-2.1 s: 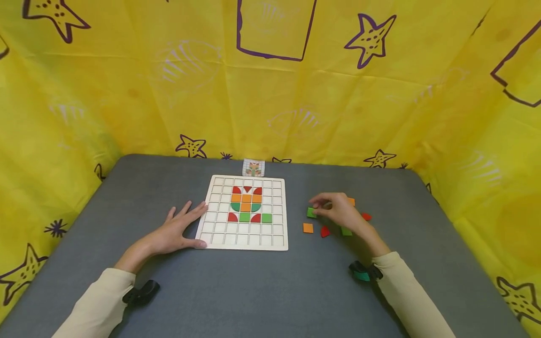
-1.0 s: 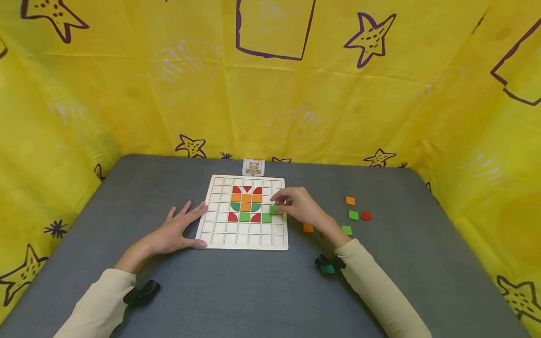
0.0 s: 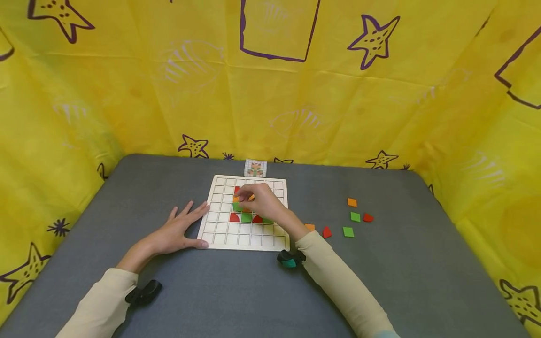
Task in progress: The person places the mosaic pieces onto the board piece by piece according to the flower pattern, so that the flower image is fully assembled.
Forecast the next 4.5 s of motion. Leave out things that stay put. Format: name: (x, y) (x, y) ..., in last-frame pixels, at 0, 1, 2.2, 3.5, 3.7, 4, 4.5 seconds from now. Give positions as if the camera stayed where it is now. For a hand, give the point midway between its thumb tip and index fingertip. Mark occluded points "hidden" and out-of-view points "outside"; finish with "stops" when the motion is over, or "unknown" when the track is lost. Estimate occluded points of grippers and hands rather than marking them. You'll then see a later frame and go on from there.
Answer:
green square tile: (241, 208) (223, 216) stops
right hand: (233, 203) (216, 213) (228, 212) (303, 209) (319, 212) (341, 212) (350, 214)

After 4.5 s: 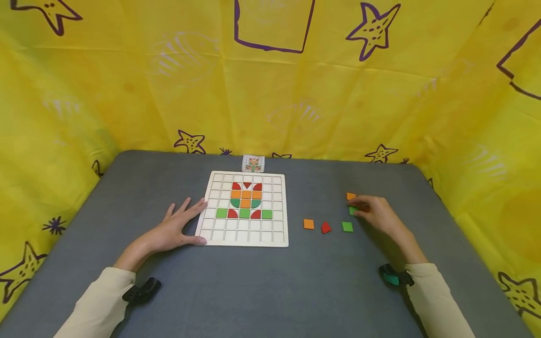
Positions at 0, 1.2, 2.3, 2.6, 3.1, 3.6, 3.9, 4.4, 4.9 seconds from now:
green square tile: (353, 211) (328, 210) (282, 212) (271, 215) (253, 219) (243, 223) stops
right hand: (349, 209) (325, 204) (276, 210) (265, 212) (246, 216) (234, 220) stops

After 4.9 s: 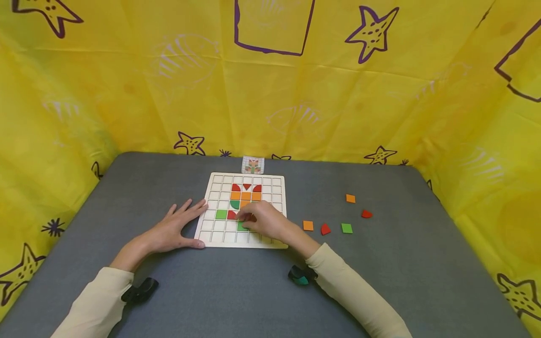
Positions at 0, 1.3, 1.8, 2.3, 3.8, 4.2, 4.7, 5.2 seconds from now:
orange square tile: (350, 198) hidden hidden (351, 198) (330, 204) (318, 206) (302, 206) (283, 210)
right hand: (235, 225) (317, 202) (342, 196) (349, 199) (327, 202) (316, 204) (299, 204) (278, 209)

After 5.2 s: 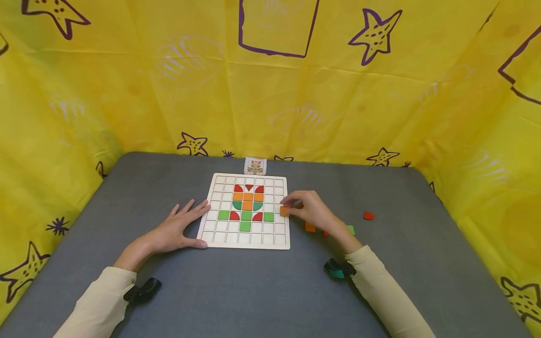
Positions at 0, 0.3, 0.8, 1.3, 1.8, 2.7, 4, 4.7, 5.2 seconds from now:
orange square tile: (285, 211) (277, 213) (268, 219) (258, 224) stops
orange square tile: (310, 227) (310, 227) (310, 227) (310, 227) (310, 227) hidden (310, 227) (307, 225) (296, 220)
right hand: (280, 210) (273, 211) (263, 218) (253, 224) (251, 227) (259, 223) (307, 228) (303, 223) (292, 218)

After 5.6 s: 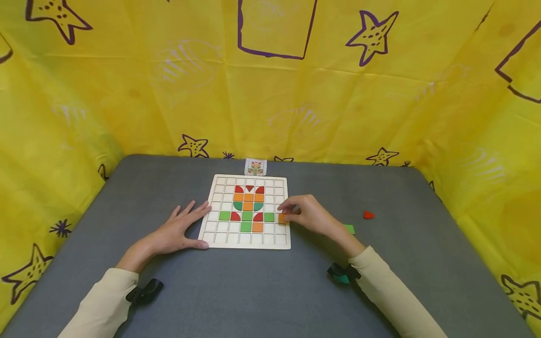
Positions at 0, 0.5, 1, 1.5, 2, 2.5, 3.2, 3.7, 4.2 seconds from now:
orange square tile: (283, 219) (268, 218) (253, 221) (238, 222) (233, 225) stops
right hand: (278, 217) (262, 216) (247, 220) (231, 221) (226, 225) (227, 226) (244, 221) (271, 213) (306, 208)

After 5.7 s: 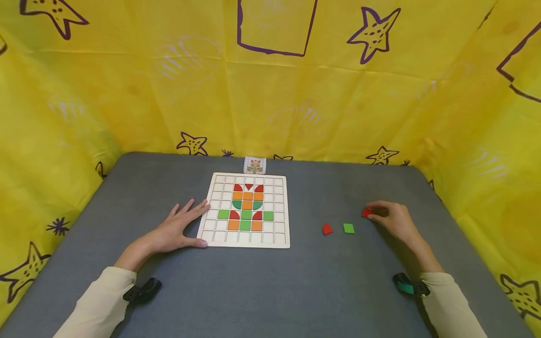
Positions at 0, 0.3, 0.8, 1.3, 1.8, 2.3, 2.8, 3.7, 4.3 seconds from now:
red quarter-circle tile: (366, 213) (360, 213) (346, 208) (330, 207) (311, 205) (291, 210) (275, 218) (267, 226) (267, 227)
right hand: (366, 213) (361, 211) (347, 206) (329, 204) (309, 203) (287, 209) (271, 217) (261, 224) (259, 221)

